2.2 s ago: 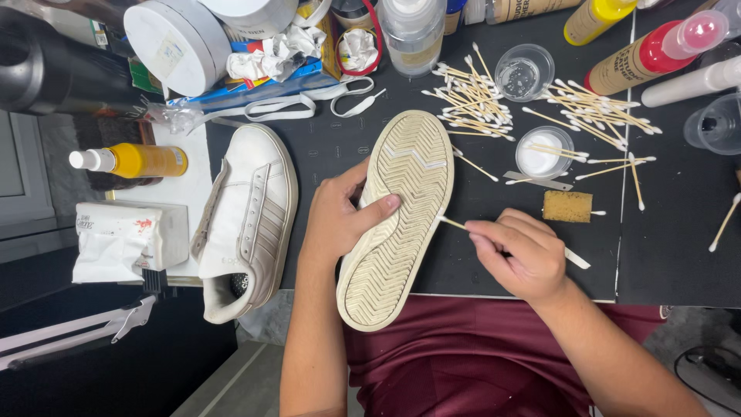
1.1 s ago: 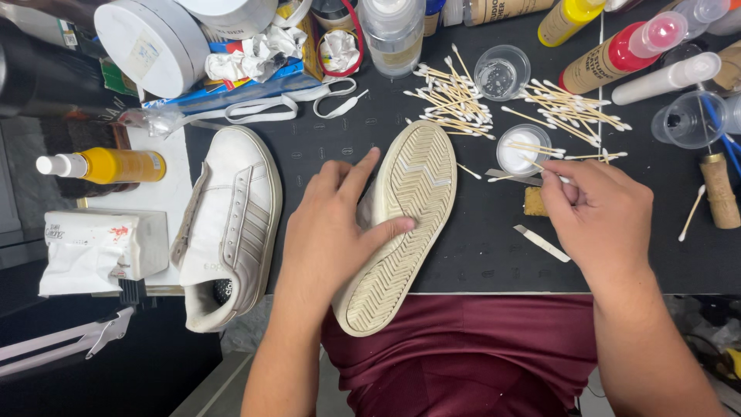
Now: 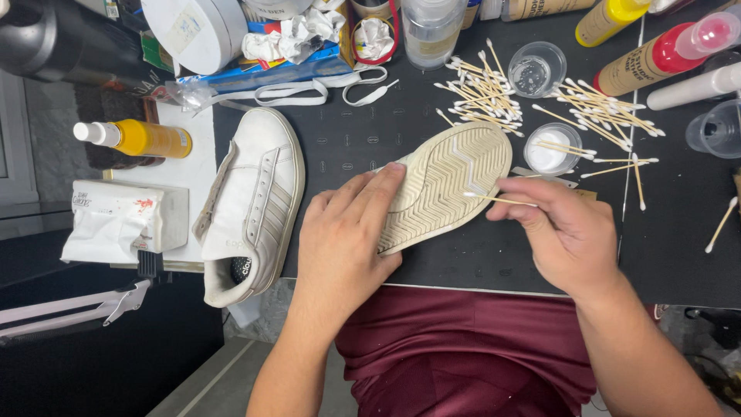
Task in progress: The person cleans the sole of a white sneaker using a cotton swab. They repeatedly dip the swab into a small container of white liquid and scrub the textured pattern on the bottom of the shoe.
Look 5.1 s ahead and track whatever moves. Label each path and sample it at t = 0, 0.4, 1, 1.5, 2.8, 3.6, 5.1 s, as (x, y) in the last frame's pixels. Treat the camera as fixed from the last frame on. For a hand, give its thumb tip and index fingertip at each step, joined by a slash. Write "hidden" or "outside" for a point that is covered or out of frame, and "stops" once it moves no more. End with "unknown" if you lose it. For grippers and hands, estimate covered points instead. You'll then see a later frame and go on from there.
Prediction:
white sneaker: (419, 197) (418, 185) (421, 183) (421, 182) (421, 181) (422, 181) (411, 182)
cotton swab: (500, 199) (464, 184) (461, 183) (459, 185) (458, 187) (456, 191) (549, 175)
left hand: (391, 251)/(394, 164) (404, 243)/(387, 165) (407, 239)/(390, 161) (407, 239)/(391, 160) (408, 239)/(391, 162) (408, 239)/(392, 161) (387, 232)/(393, 156)
right hand: (512, 204)/(505, 183) (474, 185)/(469, 178) (471, 184)/(467, 177) (468, 186)/(463, 178) (468, 188)/(462, 179) (465, 193)/(457, 183) (563, 175)/(555, 164)

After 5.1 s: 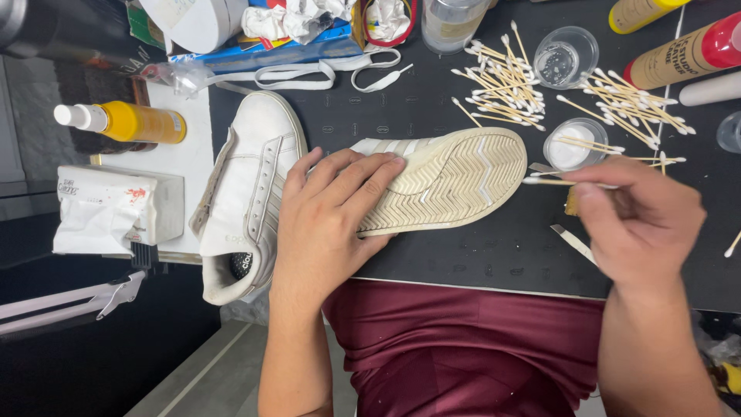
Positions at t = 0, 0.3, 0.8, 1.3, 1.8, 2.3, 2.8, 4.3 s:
cotton swab: (563, 182) (452, 197) (452, 190) (453, 191) (454, 194) (489, 189) (589, 166) (463, 194)
right hand: (578, 182)/(570, 171) (466, 199)/(457, 191) (463, 191)/(455, 181) (464, 191)/(455, 183) (467, 195)/(457, 187) (504, 189)/(499, 181) (590, 172)/(592, 160) (473, 195)/(464, 187)

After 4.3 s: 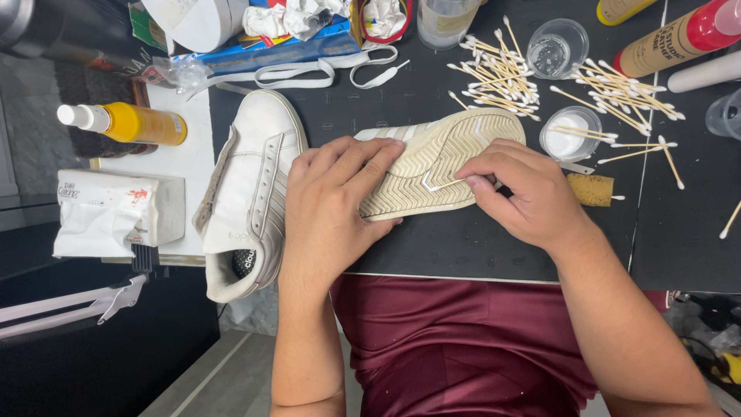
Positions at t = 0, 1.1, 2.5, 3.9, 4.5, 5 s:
cotton swab: (461, 181) (463, 184) (467, 188) (485, 197) (475, 195) (472, 196)
right hand: (471, 182)/(462, 174) (473, 184)/(465, 179) (477, 186)/(472, 182) (500, 196)/(495, 191) (484, 198)/(479, 189) (481, 199)/(477, 191)

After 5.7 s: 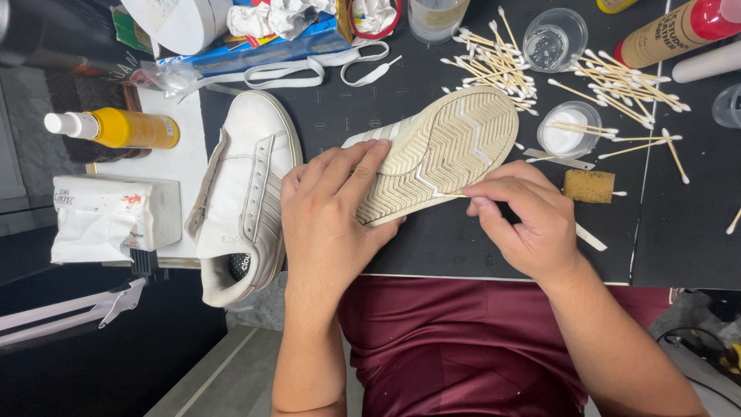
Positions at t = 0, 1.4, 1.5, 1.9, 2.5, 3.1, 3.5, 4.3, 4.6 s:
cotton swab: (465, 195) (585, 146) (591, 143) (458, 174) (456, 169) (462, 158) (461, 159) (598, 151) (592, 135)
right hand: (476, 198)/(469, 190) (590, 151)/(587, 144) (594, 146)/(589, 141) (474, 178)/(466, 168) (469, 171)/(461, 163) (475, 161)/(466, 151) (473, 163)/(465, 153) (602, 157)/(604, 149) (589, 157)/(591, 149)

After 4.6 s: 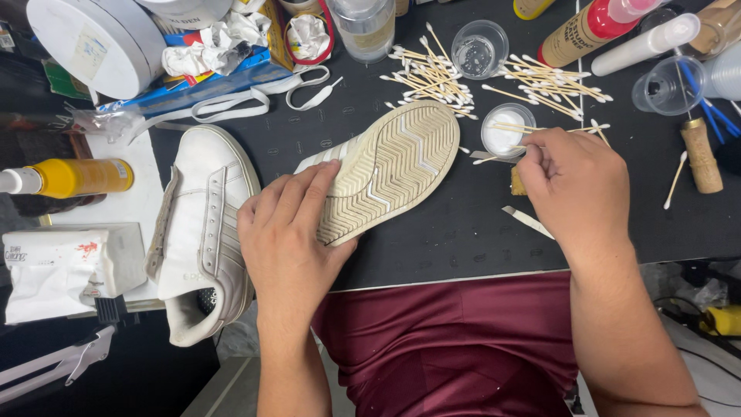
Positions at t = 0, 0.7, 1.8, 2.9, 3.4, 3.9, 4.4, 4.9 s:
white sneaker: (367, 180) (366, 179) (367, 179) (367, 179) (366, 179) (356, 195) stops
cotton swab: (527, 132) (411, 174) (407, 176) (404, 183) (451, 171) (524, 148) (425, 203) (399, 199)
left hand: (353, 244)/(331, 163) (353, 235)/(328, 165) (354, 234)/(327, 165) (352, 234)/(327, 165) (352, 234)/(327, 164) (329, 238)/(341, 167) (333, 231)/(342, 166) (333, 228)/(342, 163)
right hand: (527, 153)/(528, 146) (425, 174)/(415, 168) (419, 176)/(408, 171) (416, 184)/(408, 176) (466, 168)/(460, 162) (528, 152)/(524, 140) (441, 201)/(431, 195) (414, 200)/(403, 192)

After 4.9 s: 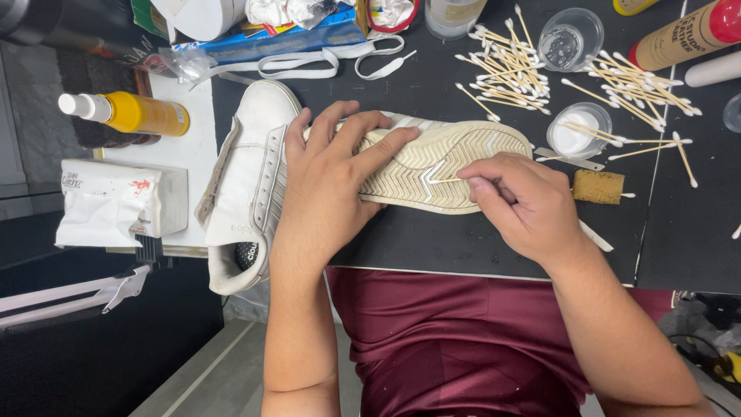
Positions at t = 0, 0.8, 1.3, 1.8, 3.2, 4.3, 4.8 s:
cotton swab: (461, 178) (462, 184) (524, 149) (609, 144) (464, 184) (465, 191) (621, 160)
right hand: (476, 182)/(467, 172) (473, 184)/(466, 177) (545, 150)/(537, 140) (613, 146)/(616, 141) (478, 185)/(467, 177) (477, 192)/(470, 185) (624, 162)/(613, 152)

